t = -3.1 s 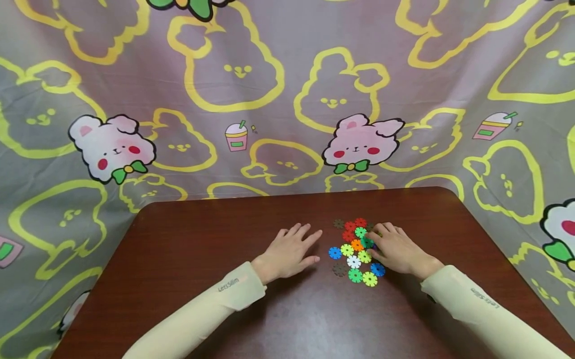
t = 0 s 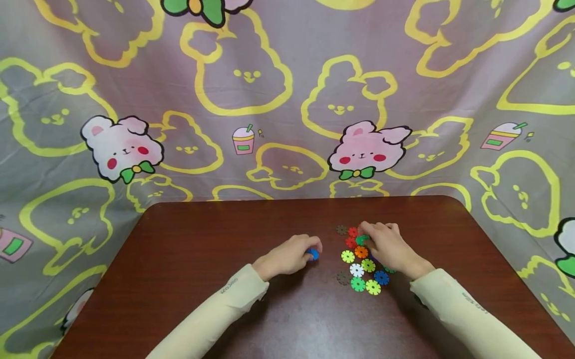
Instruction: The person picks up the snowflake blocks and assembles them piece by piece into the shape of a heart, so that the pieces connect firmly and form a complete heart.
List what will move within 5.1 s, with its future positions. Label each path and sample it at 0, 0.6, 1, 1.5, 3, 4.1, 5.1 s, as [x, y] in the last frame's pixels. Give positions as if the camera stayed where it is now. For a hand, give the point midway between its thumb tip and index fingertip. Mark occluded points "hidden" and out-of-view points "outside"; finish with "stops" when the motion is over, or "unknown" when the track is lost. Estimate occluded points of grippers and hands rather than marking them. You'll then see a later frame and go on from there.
blue snowflake block: [314, 254] [292, 230] [294, 227] [295, 224] [300, 231] [297, 232] [296, 236]
dark green snowflake block: [364, 241] [342, 226] [326, 224] [316, 224] [311, 231] [308, 232] [307, 239]
left hand: [316, 255] [295, 227] [294, 223] [294, 221] [300, 229] [298, 233] [296, 237]
right hand: [362, 241] [343, 227] [327, 225] [317, 226] [311, 235] [327, 228] [364, 237]

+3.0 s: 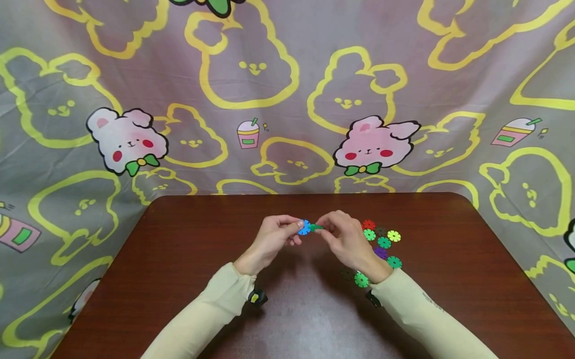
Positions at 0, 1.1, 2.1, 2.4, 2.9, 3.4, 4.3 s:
dark green snowflake block: [315, 227] [313, 228] [311, 235] [311, 236] [312, 237] [311, 243] [311, 244]
light green snowflake block: [369, 234] hidden [367, 233] [368, 233] [368, 233] [358, 227] [331, 224]
right hand: [316, 231] [332, 224] [369, 234] [369, 235] [369, 234] [359, 226] [333, 224]

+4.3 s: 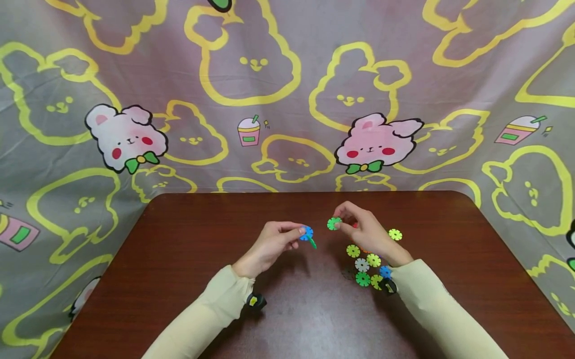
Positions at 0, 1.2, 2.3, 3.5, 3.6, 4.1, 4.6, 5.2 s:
blue snowflake block: [306, 233] [312, 237] [318, 237] [311, 236] stops
dark green snowflake block: [313, 243] [316, 248] [326, 247] [323, 236] [323, 235] stops
light green snowflake block: [333, 223] [321, 234] [325, 229] [309, 225] stops
yellow snowflake block: [353, 251] hidden hidden [352, 248] [352, 248] [353, 247] [348, 245] [340, 232]
left hand: [306, 231] [313, 233] [318, 235] [314, 234] stops
right hand: [335, 223] [323, 235] [324, 231] [351, 249] [351, 249] [351, 249] [347, 246] [340, 231]

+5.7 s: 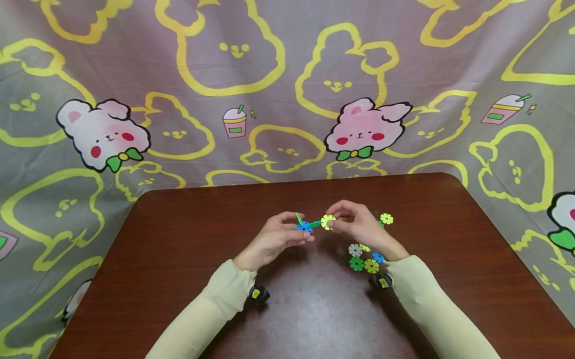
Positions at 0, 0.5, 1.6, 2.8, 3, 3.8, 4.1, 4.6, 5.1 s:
dark green snowflake block: [315, 224] [315, 227] [314, 229] [309, 227] [307, 227] [305, 226] [307, 226] [303, 222] [302, 222]
light green snowflake block: [299, 218] [299, 220] [299, 223] [292, 227] [291, 227] [288, 227] stops
yellow snowflake block: [328, 222] [326, 225] [323, 226] [317, 220] [314, 220] [312, 219] [314, 218] [309, 213] [309, 213]
orange snowflake block: hidden hidden hidden [358, 232] [358, 232] [358, 233] [354, 230] [337, 222] [328, 222]
right hand: [327, 220] [325, 223] [322, 221] [358, 232] [359, 232] [360, 232] [356, 230] [341, 223] [329, 224]

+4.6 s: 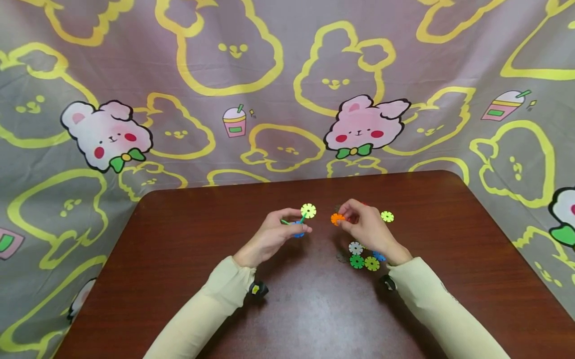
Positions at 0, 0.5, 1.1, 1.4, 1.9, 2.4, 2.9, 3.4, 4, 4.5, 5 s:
orange snowflake block: [337, 219] [327, 219] [322, 219] [322, 219] [323, 219] [324, 218] [322, 216] [318, 218] stops
right hand: [340, 220] [329, 221] [324, 221] [323, 221] [323, 222] [323, 220] [320, 221] [338, 205] [356, 216] [351, 223] [349, 220]

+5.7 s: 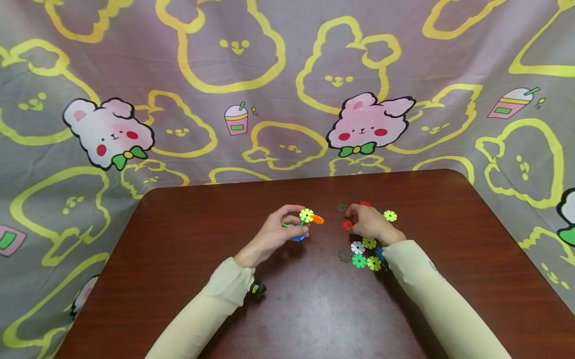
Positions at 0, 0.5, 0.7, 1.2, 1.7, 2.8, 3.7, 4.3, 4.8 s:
red snowflake block: [348, 225] [349, 228] [349, 227] [335, 221] [328, 220] stops
right hand: [348, 225] [350, 229] [350, 229] [337, 221] [329, 219] [326, 218] [327, 218] [329, 220] [359, 206]

